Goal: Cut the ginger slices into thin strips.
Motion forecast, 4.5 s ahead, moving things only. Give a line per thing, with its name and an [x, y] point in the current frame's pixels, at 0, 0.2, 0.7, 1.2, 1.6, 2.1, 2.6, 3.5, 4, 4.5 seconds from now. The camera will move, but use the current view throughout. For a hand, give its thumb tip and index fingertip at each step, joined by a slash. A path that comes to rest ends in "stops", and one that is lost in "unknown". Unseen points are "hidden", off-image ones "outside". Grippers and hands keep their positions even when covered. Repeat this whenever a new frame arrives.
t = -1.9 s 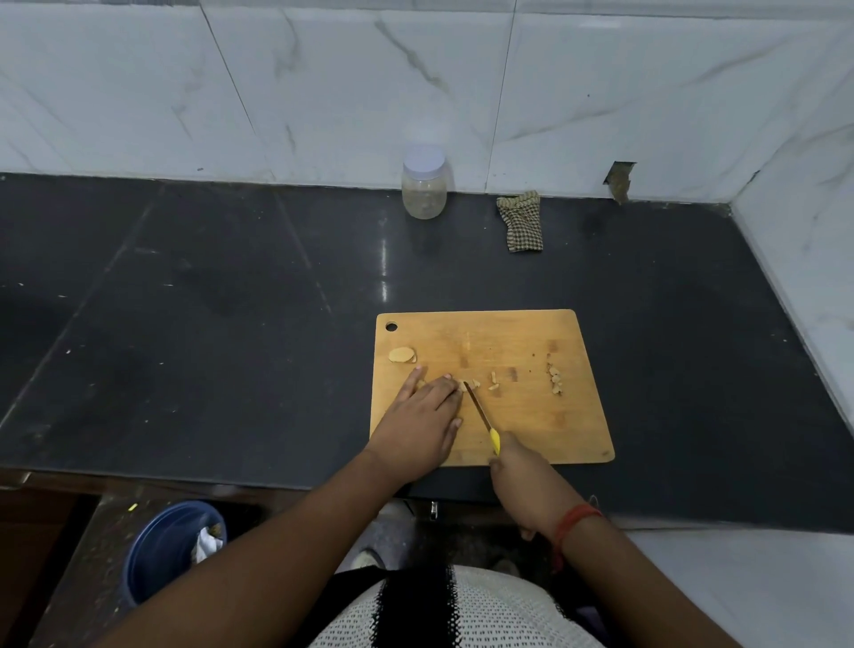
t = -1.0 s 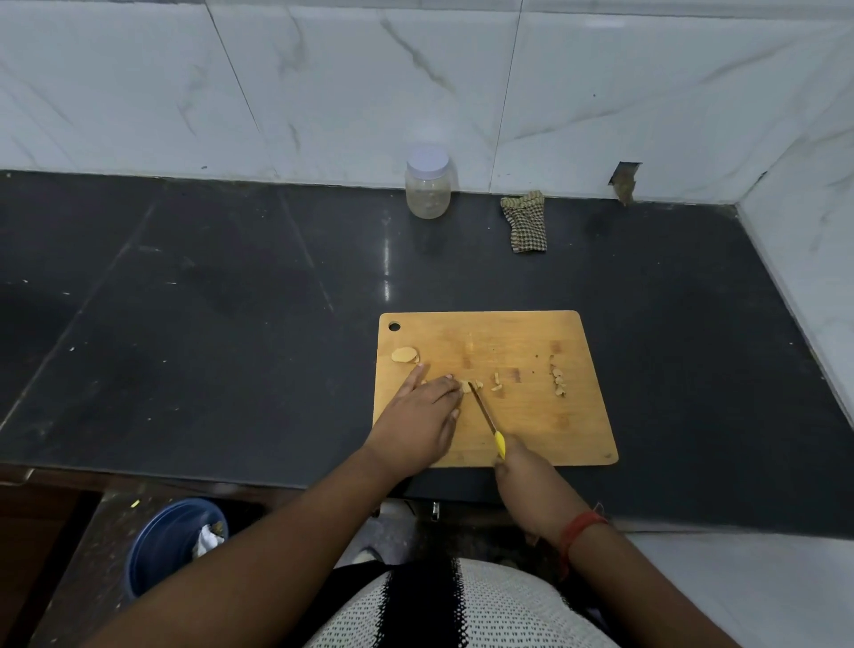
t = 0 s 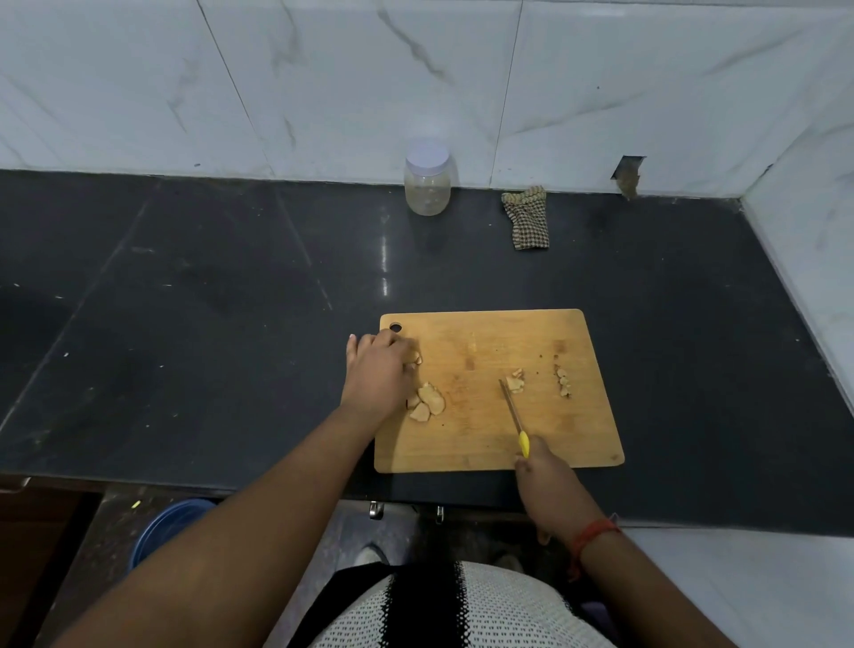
yellow-handled knife: [518, 425] [511, 423] [504, 417] [506, 419] [501, 419] [497, 418] [492, 414] [527, 409] [510, 406] [515, 436]
large oval ginger slice: [408, 353] [409, 352] [409, 357] [410, 362] [405, 368] [399, 376] [393, 384] [483, 379] stops
left hand: [408, 362]/[413, 341] [414, 355]/[411, 340] [417, 360]/[415, 348] [410, 362]/[411, 356] [393, 382]/[391, 367] [395, 384]/[399, 370] [402, 383]/[393, 371] [474, 373]/[480, 349] [478, 404]/[484, 378] [480, 412]/[481, 378]
right hand: [517, 453]/[516, 448] [513, 451]/[512, 444] [509, 448]/[507, 444] [510, 448]/[509, 445] [506, 449]/[505, 442] [500, 448]/[502, 443] [497, 444]/[498, 444] [526, 433]/[529, 439] [516, 429]/[516, 430] [528, 476]/[524, 460]

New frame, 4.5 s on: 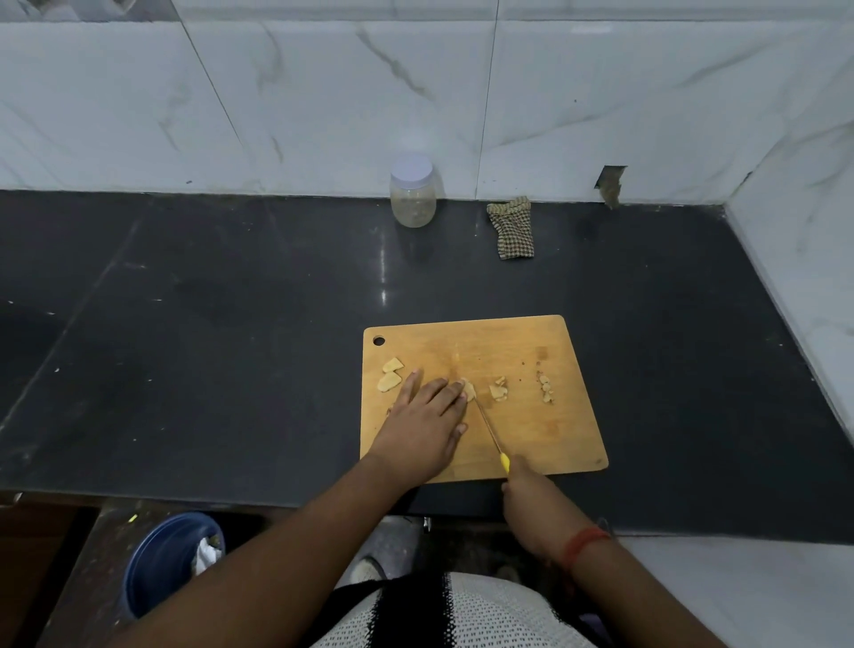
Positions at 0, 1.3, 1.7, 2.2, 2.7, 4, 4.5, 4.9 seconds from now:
yellow-handled knife: [498, 445] [481, 414] [495, 444] [486, 423] [499, 419] [483, 431] stops
left hand: [463, 421]/[464, 388] [459, 424]/[460, 392] [458, 425]/[458, 395] [458, 425]/[459, 392] [462, 407]/[463, 376] [443, 437]/[456, 405] stops
right hand: [509, 485]/[507, 469] [493, 448]/[490, 429] [505, 477]/[497, 470] [495, 455]/[491, 442] [503, 447]/[500, 441] [490, 489]/[491, 493] [495, 458]/[489, 449] [492, 459]/[486, 452]

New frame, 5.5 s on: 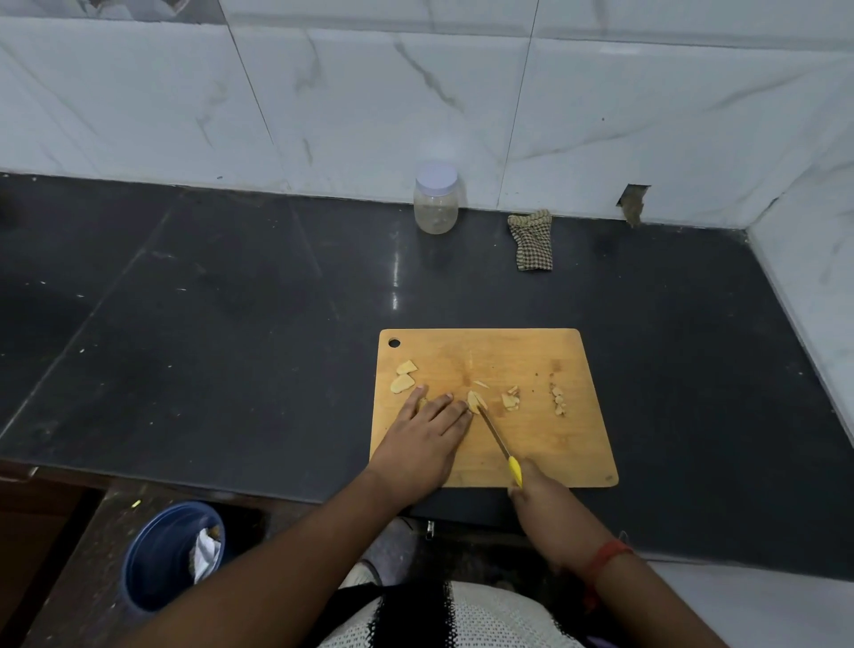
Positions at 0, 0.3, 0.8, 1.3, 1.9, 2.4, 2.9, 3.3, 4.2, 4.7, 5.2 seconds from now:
yellow-handled knife: [506, 450] [511, 444] [520, 441] [515, 448] [513, 423] [514, 423] [501, 436] [499, 440] [498, 444] [492, 442] [500, 453]
large oval ginger slice: [476, 401] [488, 399] [505, 395] stops
tapered ginger slice: [402, 383] [402, 383] [402, 383] [402, 382] [403, 381] [472, 397] [472, 409] stops
left hand: [452, 444]/[465, 412] [453, 442]/[472, 404] [466, 445]/[482, 408] [405, 392]/[410, 374] [395, 382]/[399, 374] [467, 388]/[472, 381] [459, 444]/[466, 418] [456, 443]/[462, 415] stops
right hand: [510, 482]/[507, 476] [518, 474]/[512, 467] [522, 468]/[518, 460] [520, 481]/[517, 475] [511, 449]/[509, 444] [509, 446]/[504, 446] [505, 461]/[506, 459] [510, 471]/[506, 460] [510, 481]/[506, 463] [504, 474]/[495, 462] [505, 481]/[501, 472]

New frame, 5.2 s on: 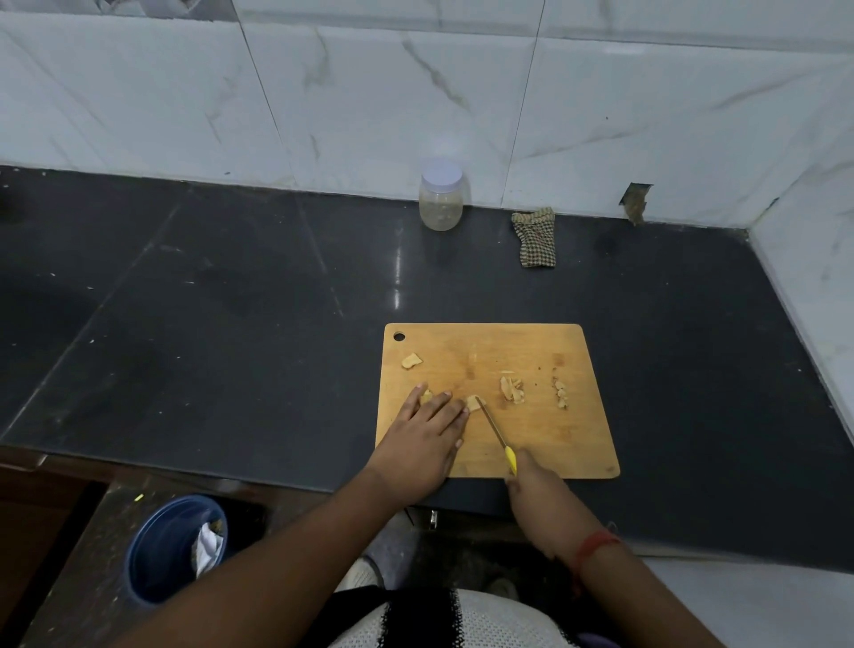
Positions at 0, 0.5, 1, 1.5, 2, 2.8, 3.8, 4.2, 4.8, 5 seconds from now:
yellow-handled knife: [503, 444] [508, 463] [504, 460] [491, 441] [490, 442] [513, 445] stops
tapered ginger slice: [474, 402] [474, 403] [473, 404] [476, 403] [476, 403] [498, 397] [511, 392] stops
angular ginger slice: [411, 361] [411, 361] [411, 361] [411, 361] [411, 361] [411, 361] [412, 360] [428, 364] [436, 368] [435, 369]
left hand: [456, 438]/[463, 408] [456, 438]/[462, 410] [456, 439]/[461, 409] [454, 439]/[459, 409] [454, 440]/[458, 410] [455, 441]/[459, 410] [405, 366]/[411, 348] [427, 367]/[425, 355] [436, 363]/[435, 361] [434, 365]/[434, 364]
right hand: [508, 471]/[504, 462] [517, 495]/[514, 477] [511, 489]/[508, 478] [499, 473]/[496, 460] [498, 469]/[493, 456] [518, 473]/[512, 463] [516, 473]/[514, 471] [522, 476]/[521, 477] [512, 473]/[512, 472] [516, 471]/[515, 475]

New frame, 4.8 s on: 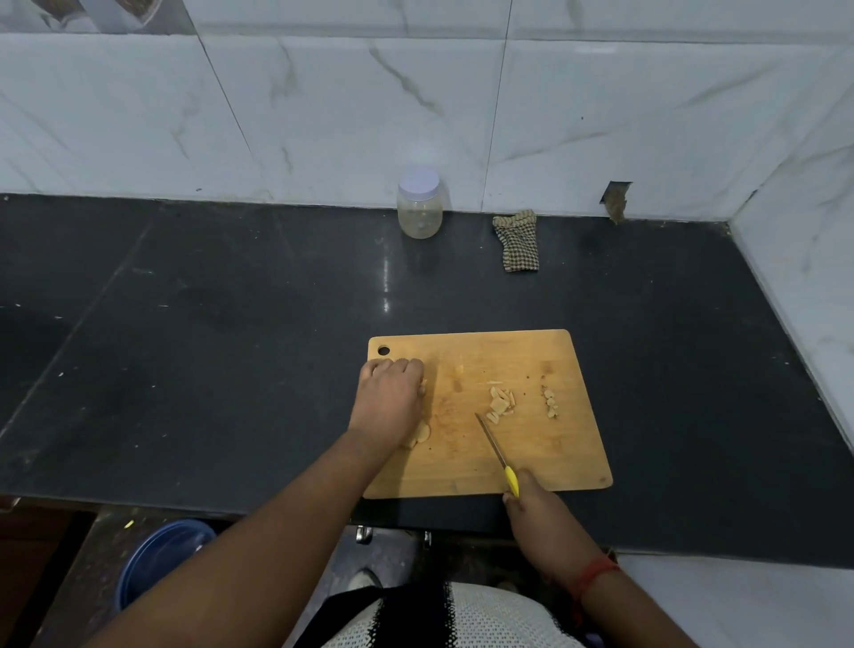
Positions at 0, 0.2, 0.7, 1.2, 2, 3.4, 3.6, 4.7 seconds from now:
yellow-handled knife: [504, 462] [509, 461] [509, 449] [508, 448] [492, 436] [486, 438] [494, 460] [497, 471]
left hand: [422, 379]/[421, 376] [419, 381]/[419, 380] [472, 401]/[469, 404] [454, 408]/[467, 389] [459, 436]/[460, 412] [456, 438]/[459, 410] stops
right hand: [504, 490]/[504, 488] [508, 487]/[507, 491] [510, 476]/[503, 468] [508, 474]/[503, 465] [507, 472]/[502, 457] [500, 470]/[491, 456] [504, 495]/[497, 486] [502, 503]/[497, 497]

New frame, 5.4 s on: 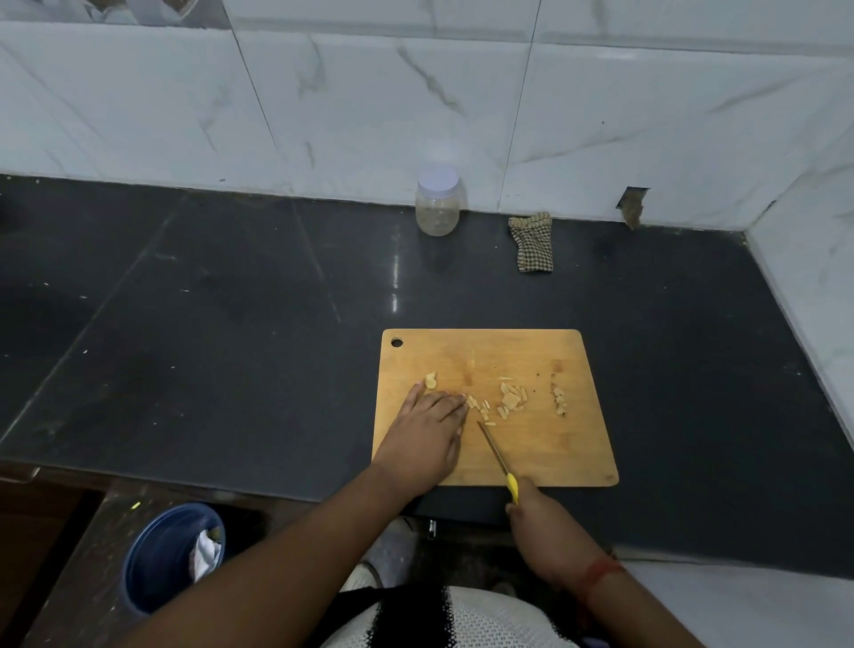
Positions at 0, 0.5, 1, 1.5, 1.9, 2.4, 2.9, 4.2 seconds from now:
yellow-handled knife: [506, 470] [501, 444] [512, 458] [513, 444] [499, 445] [495, 436] [480, 416] [484, 421]
angular ginger slice: [431, 381] [430, 380] [432, 382] [468, 388] [462, 390] stops
small round ginger slice: [476, 406] [478, 405] [499, 410] stops
left hand: [457, 428]/[465, 405] [423, 383]/[429, 365] [425, 381]/[427, 370] [471, 379]/[463, 390] [459, 391]/[463, 378] [456, 388]/[452, 377] [457, 414]/[458, 390] [455, 417]/[457, 391]
right hand: [508, 499]/[506, 493] [510, 476]/[504, 467] [512, 486]/[511, 480] [511, 473]/[507, 471] [500, 473]/[497, 468] [496, 462]/[496, 457] [492, 448]/[490, 429] [492, 450]/[487, 427]

